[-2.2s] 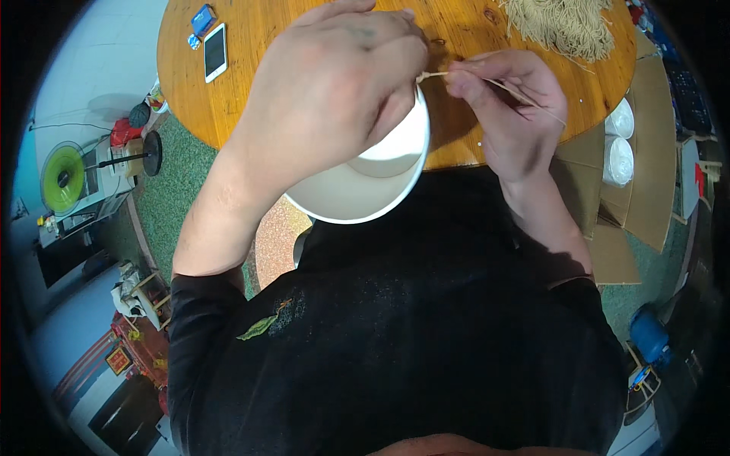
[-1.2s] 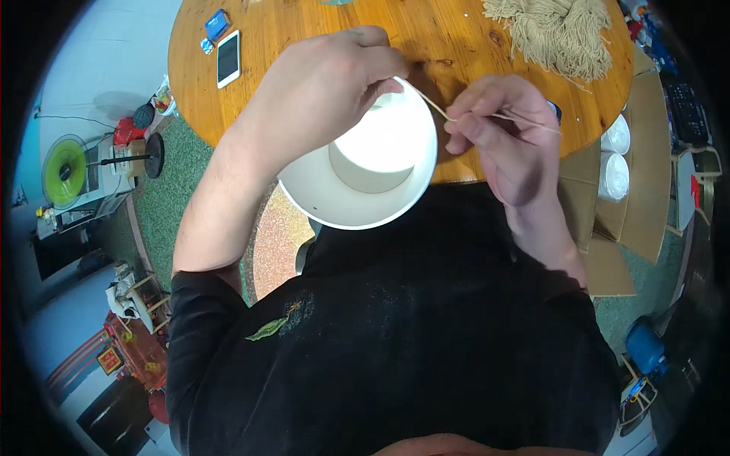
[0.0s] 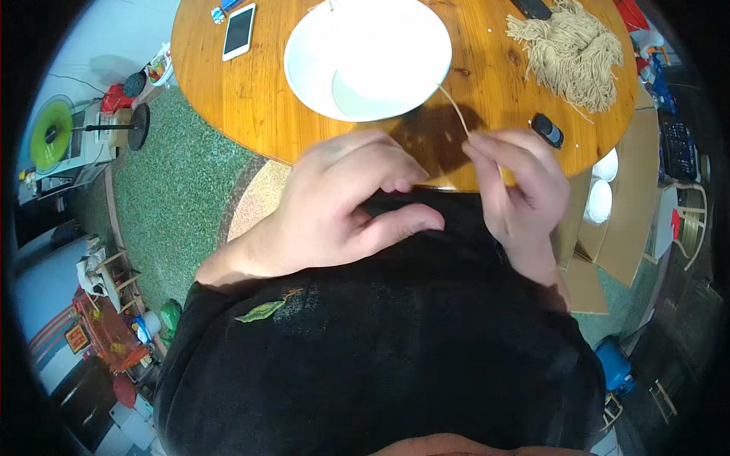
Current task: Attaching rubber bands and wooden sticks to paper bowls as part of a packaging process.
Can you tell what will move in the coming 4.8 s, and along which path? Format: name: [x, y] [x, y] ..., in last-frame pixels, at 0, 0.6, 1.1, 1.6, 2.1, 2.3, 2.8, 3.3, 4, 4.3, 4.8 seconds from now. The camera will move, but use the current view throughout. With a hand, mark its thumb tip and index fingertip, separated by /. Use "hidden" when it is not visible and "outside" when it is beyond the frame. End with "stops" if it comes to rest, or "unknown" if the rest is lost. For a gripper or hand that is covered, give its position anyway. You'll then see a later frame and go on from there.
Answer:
orange paper bucket with white interior: [367, 57] [367, 57] [367, 57] [367, 57] [367, 57] [367, 57] [367, 57] [367, 57] [380, 63] stops
beige string handle: [439, 88] [420, 97] [413, 98] [411, 103] [424, 108] [428, 110] [432, 104] [427, 105] [440, 87] stops
left hand: [424, 220]/[414, 177] [435, 176]/[432, 174] [405, 184]/[404, 153] [401, 189]/[402, 168] [393, 171]/[397, 157] [392, 169]/[396, 149] [407, 178]/[412, 161] [404, 169]/[409, 166] [389, 85]/[406, 77] [393, 89]/[408, 81] [394, 103]/[409, 98]
right hand: [472, 155]/[474, 139] [455, 136]/[446, 112] [414, 193]/[419, 167] [413, 187]/[423, 183] [426, 173]/[430, 164] [430, 172]/[432, 158] [427, 172]/[430, 158] [423, 173]/[422, 161] [425, 123]/[432, 122] [420, 122]/[432, 122] [418, 118]/[427, 116]

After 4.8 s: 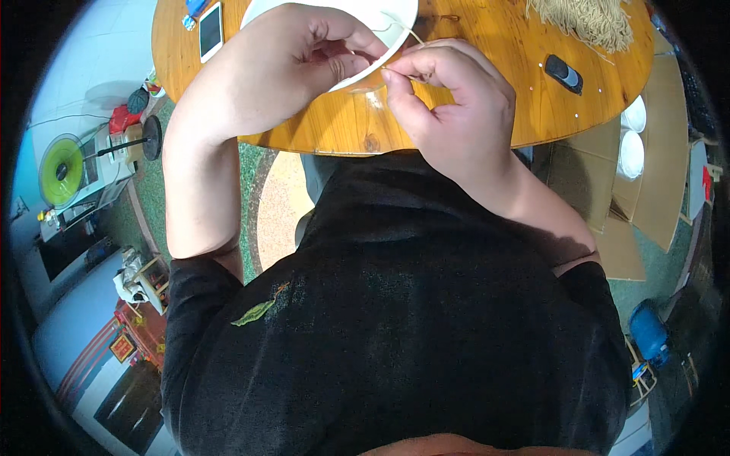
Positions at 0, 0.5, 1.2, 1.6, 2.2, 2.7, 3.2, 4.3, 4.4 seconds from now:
beige string handle: [411, 32] [420, 25] [393, 50] [412, 48] [398, 36] [398, 35] [411, 40] [409, 36] [404, 37]
left hand: [363, 63]/[382, 54] [376, 46]/[385, 45] [383, 46]/[388, 48] [386, 48]/[391, 46] [399, 57]/[403, 24] [400, 49]/[395, 39] [394, 50]/[407, 33] [395, 37]/[399, 40] [396, 35]/[406, 43]
right hand: [397, 75]/[405, 71] [398, 73]/[410, 71] [397, 100]/[402, 95] [410, 72]/[436, 28] [421, 47]/[445, 32] [421, 56]/[429, 41] [436, 57]/[445, 37] [420, 57]/[426, 44] [412, 61]/[420, 38]

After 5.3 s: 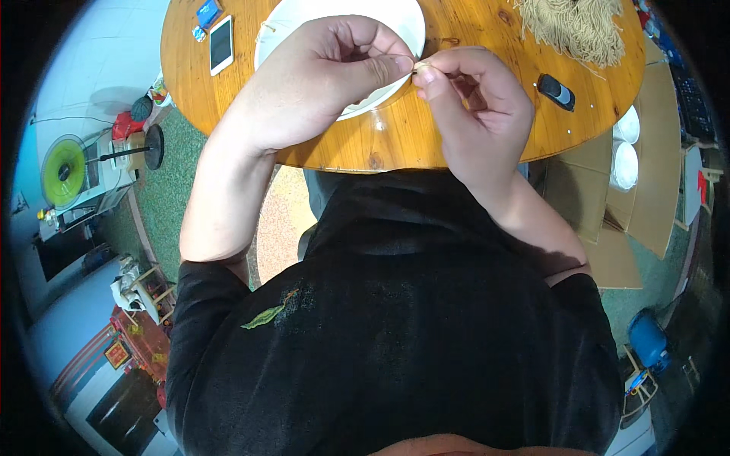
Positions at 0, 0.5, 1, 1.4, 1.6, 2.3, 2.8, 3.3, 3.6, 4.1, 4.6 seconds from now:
orange paper bucket with white interior: [340, 48] [346, 47] [340, 46] [339, 45] [345, 44] [354, 43] [344, 45] [352, 63] [349, 65] [346, 70] [337, 78]
beige string handle: [417, 66] [406, 60] [415, 60] [416, 57] [414, 64] [414, 69] [404, 69] [395, 64] [411, 78] [402, 69] [415, 62]
left hand: [402, 69]/[412, 67] [398, 59]/[404, 63] [407, 64]/[413, 66] [405, 63]/[409, 62] [397, 56]/[397, 58] [392, 60]/[386, 47] [404, 70]/[405, 52] [430, 93]/[436, 65] [432, 80]/[428, 74] [400, 47]/[405, 34] [468, 66]/[516, 45]
right hand: [420, 77]/[425, 68] [430, 91]/[436, 78] [413, 81]/[416, 61] [430, 68]/[421, 60] [450, 72]/[430, 60] [451, 60]/[438, 50] [450, 59]/[437, 53] [444, 82]/[472, 67] [436, 79]/[444, 68] [427, 75]/[422, 74] [437, 81]/[423, 75]

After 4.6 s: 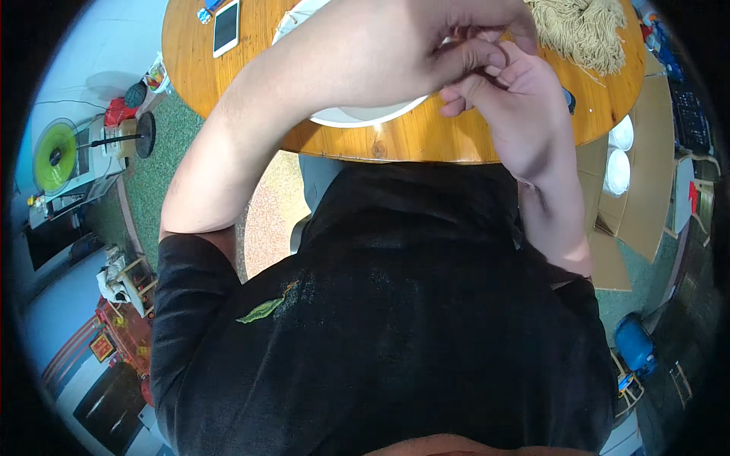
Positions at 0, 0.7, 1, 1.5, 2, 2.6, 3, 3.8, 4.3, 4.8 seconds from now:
orange paper bucket with white interior: [359, 57] [358, 66] [357, 68] [357, 68] [352, 82] stops
beige string handle: [435, 50] [450, 45] [452, 48] [452, 53] [446, 51] [448, 54] stops
left hand: [495, 56]/[539, 43] [429, 81]/[431, 70] [427, 75]/[431, 64] [431, 78]/[434, 52] [452, 92]/[445, 47] [440, 79]/[436, 51] [440, 82]/[435, 61] [433, 83]/[429, 53] [437, 87]/[440, 56] [439, 83]/[435, 52]

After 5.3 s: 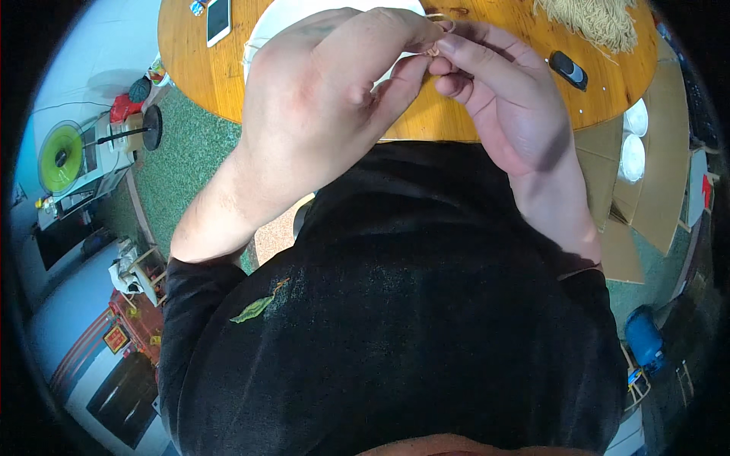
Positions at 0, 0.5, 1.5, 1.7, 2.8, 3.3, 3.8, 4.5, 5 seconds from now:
orange paper bucket with white interior: [338, 57] [344, 54] [353, 68] [355, 69] [361, 75] [361, 69] [368, 69] [373, 70] [372, 82]
beige string handle: [435, 46] [429, 26] [421, 44] [425, 46] [440, 46] [447, 56] [456, 62] [462, 70] [460, 93]
left hand: [424, 66]/[433, 33] [457, 47]/[434, 1] [410, 42]/[400, 7] [414, 44]/[404, 10] [423, 64]/[416, 30] [457, 67]/[443, 34] [458, 79]/[454, 43] [469, 91]/[454, 58] [445, 95]/[470, 52]
right hand: [465, 44]/[436, 31] [485, 55]/[455, 28] [448, 62]/[459, 51] [453, 62]/[462, 51] [449, 54]/[468, 42] [467, 64]/[458, 57] [477, 65]/[461, 54] [498, 72]/[476, 75] [496, 84]/[476, 78]

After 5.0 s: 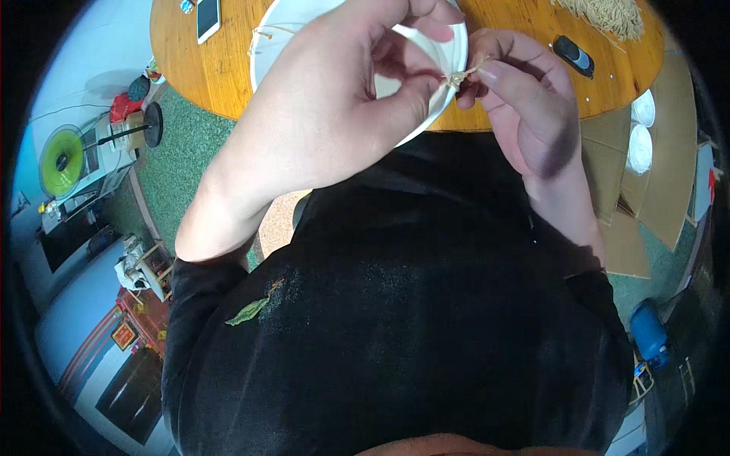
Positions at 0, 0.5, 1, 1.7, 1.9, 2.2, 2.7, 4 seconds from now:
orange paper bucket with white interior: [360, 68] [365, 61] [337, 33] [342, 30] [349, 23] [347, 22] [443, 41] hidden
beige string handle: [456, 78] [452, 73] [432, 52] [420, 69] [292, 3] outside outside hidden
left hand: [439, 80]/[465, 32] [415, 82]/[430, 62] [378, 59]/[398, 50] [388, 59]/[398, 50] [374, 60]/[388, 56] [363, 82]/[385, 70] [349, 73]/[355, 54] [344, 78]/[325, 61]
right hand: [496, 68]/[474, 62] [492, 79]/[480, 69] [465, 99]/[470, 64] [434, 89]/[439, 72] [443, 92]/[446, 89] [442, 114]/[469, 82] [558, 132]/[476, 42] unknown

